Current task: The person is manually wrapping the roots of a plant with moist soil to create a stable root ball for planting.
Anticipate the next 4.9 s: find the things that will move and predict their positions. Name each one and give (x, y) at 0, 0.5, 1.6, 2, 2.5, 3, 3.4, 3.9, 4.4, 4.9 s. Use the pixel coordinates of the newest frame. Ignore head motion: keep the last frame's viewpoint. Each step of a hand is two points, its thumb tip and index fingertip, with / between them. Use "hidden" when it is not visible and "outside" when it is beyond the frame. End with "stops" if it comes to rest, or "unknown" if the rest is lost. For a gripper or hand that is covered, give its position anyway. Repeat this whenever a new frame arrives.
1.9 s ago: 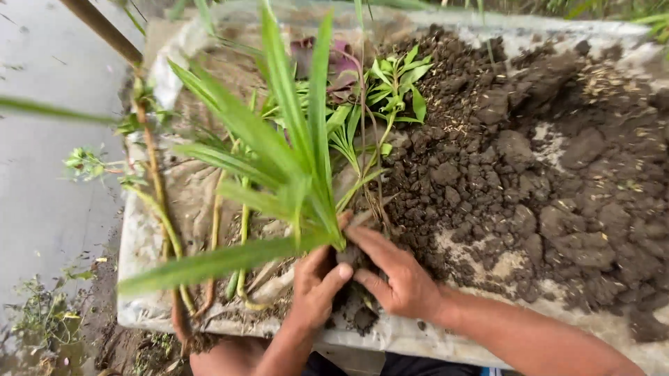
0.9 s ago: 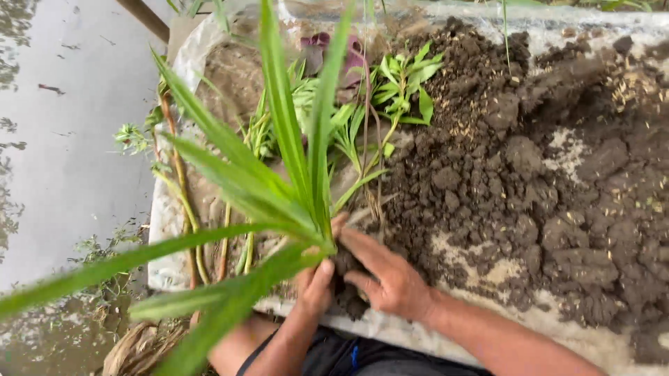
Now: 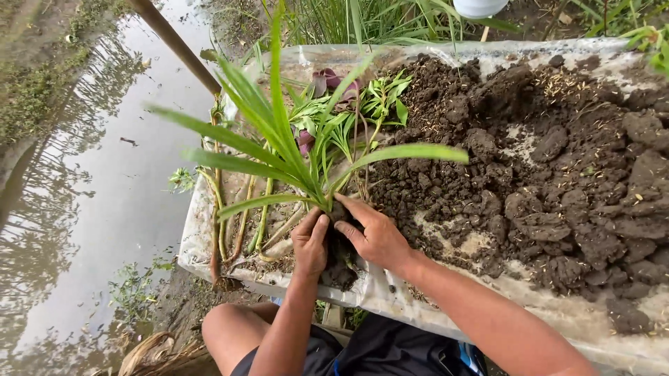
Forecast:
long-leaved green plant with soil root ball: (306, 181) (311, 184) (352, 184) (349, 181) (363, 183) (304, 236) (307, 202) (317, 188) (315, 188) (323, 192)
left hand: (329, 216)/(329, 201) (331, 216)/(327, 201) (346, 226)/(341, 207) (343, 223)/(340, 204) (344, 229)/(340, 207) (330, 233)/(326, 207) (318, 226)/(334, 241) (325, 224)/(337, 222) (324, 225)/(342, 206) (326, 224)/(348, 218)
right hand: (338, 221)/(336, 191) (340, 221)/(337, 192) (349, 219)/(343, 204) (348, 217)/(342, 203) (350, 217)/(347, 206) (329, 237)/(329, 225) (337, 229)/(334, 207) (330, 237)/(328, 211) (341, 227)/(338, 197) (329, 257)/(331, 209)

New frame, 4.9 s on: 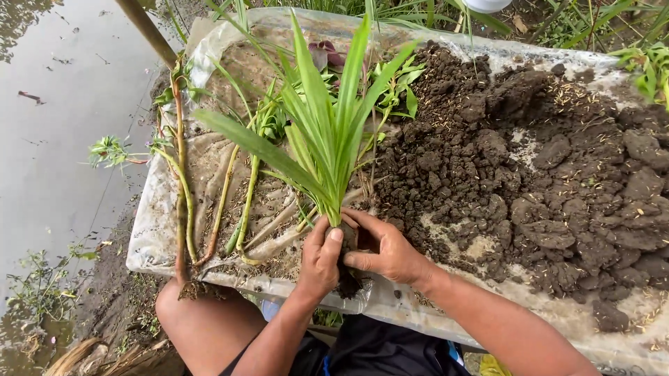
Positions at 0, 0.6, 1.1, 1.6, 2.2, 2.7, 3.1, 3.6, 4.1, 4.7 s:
long-leaved green plant with soil root ball: (329, 188) (330, 189) (324, 183) (331, 179) (340, 188) (338, 192) (325, 191) (319, 181) (317, 185) (339, 200)
left hand: (334, 226)/(355, 219) (333, 222)/(355, 229) (328, 215)/(348, 224) (317, 209)/(339, 207) (329, 214)/(344, 215) (333, 234)/(346, 223) (315, 233)/(342, 218) (306, 213)/(327, 207) (319, 213)/(333, 217) (337, 236)/(352, 230)
right hand: (338, 265)/(335, 208) (338, 251)/(336, 211) (329, 270)/(331, 210) (330, 276)/(353, 195) (336, 245)/(339, 200) (350, 228)/(332, 206) (343, 237)/(341, 202) (334, 269)/(337, 196) (329, 269)/(341, 217) (340, 242)/(331, 206)

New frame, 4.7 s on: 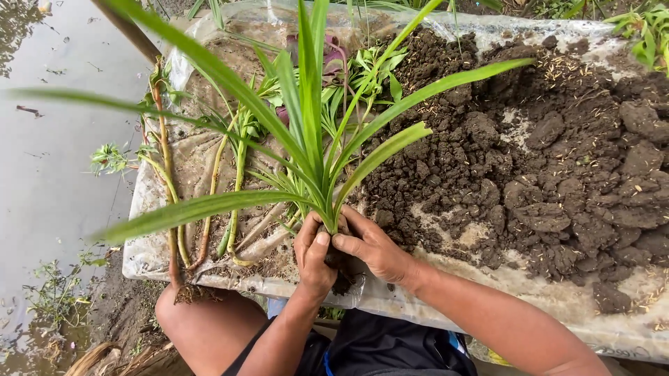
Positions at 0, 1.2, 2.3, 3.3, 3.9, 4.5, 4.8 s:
long-leaved green plant with soil root ball: (324, 195) (288, 178) (294, 183) (303, 182) (307, 185) (295, 188) (292, 185)
left hand: (324, 233)/(340, 225) (277, 197)/(309, 203) (292, 209)/(318, 208) (274, 204)/(325, 215) (264, 211)/(319, 211) (282, 214)/(313, 211) (295, 207)/(316, 190)
right hand: (327, 238)/(317, 202) (313, 275)/(316, 190) (318, 278)/(310, 209) (329, 262)/(314, 216) (320, 272)/(313, 214) (318, 263)/(313, 208) (323, 260)/(320, 202)

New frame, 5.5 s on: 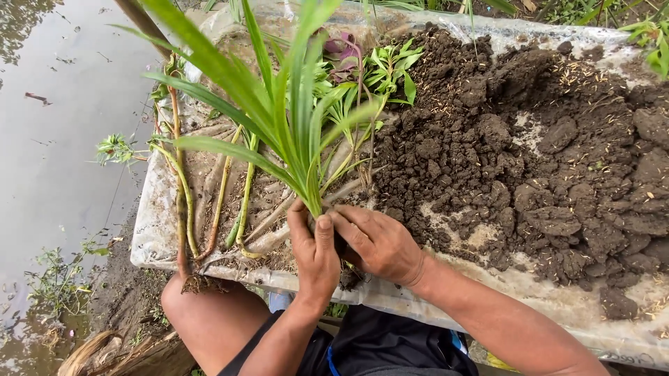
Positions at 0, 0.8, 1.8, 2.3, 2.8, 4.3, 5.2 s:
long-leaved green plant with soil root ball: (305, 181) (308, 173) (307, 166) (318, 171) (308, 172) (326, 183) (313, 171)
left hand: (320, 216)/(315, 191) (297, 187)/(326, 200) (285, 193)/(318, 198) (306, 202)/(334, 200) (300, 202)/(329, 201) (323, 210)/(351, 218) (345, 223)/(331, 198)
right hand: (328, 246)/(325, 215) (332, 262)/(319, 204) (331, 260)/(323, 195) (341, 240)/(339, 183) (330, 253)/(332, 191) (325, 248)/(327, 199) (335, 248)/(340, 195)

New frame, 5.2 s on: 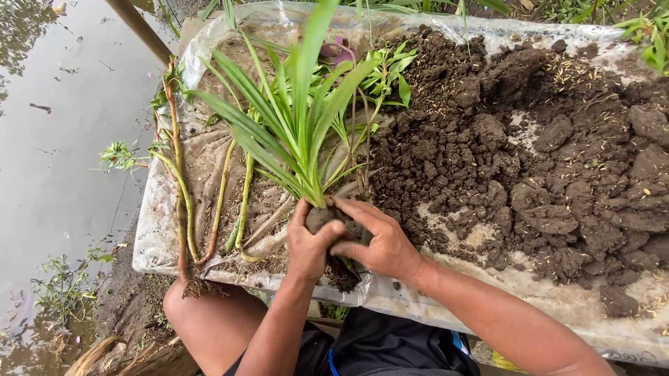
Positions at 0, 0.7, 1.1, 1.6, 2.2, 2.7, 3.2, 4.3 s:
long-leaved green plant with soil root ball: (308, 174) (297, 176) (299, 176) (305, 179) (320, 180) (307, 180) (311, 192) (317, 178)
left hand: (342, 225)/(328, 201) (308, 206)/(319, 206) (303, 205)/(319, 207) (303, 204)/(322, 209) (296, 201)/(325, 201) (316, 209)/(322, 210) (303, 218)/(311, 206) (318, 219)/(332, 194)
right hand: (331, 250)/(336, 198) (321, 255)/(323, 201) (319, 255)/(323, 202) (328, 249)/(323, 197) (327, 275)/(327, 194) (325, 264)/(323, 196) (330, 260)/(324, 205) (347, 251)/(329, 202)

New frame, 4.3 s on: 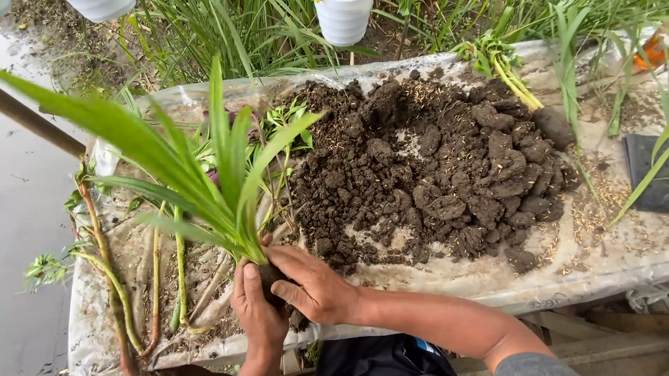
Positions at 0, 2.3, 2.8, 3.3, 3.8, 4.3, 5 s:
long-leaved green plant with soil root ball: (238, 230) (42, 364) (131, 293) (166, 261) (167, 264) (173, 257) (186, 254)
left hand: (252, 267)/(262, 241) outside/(105, 349) (143, 322)/(172, 301) (177, 298)/(199, 282) (179, 301)/(199, 283) (186, 296)/(207, 279) (196, 292)/(213, 276)
right hand: (274, 287)/(255, 248) (430, 143)/(430, 144) (450, 111)/(467, 79) (442, 122)/(467, 109) (428, 128)/(434, 99) (451, 130)/(444, 115) (425, 170)/(417, 141)

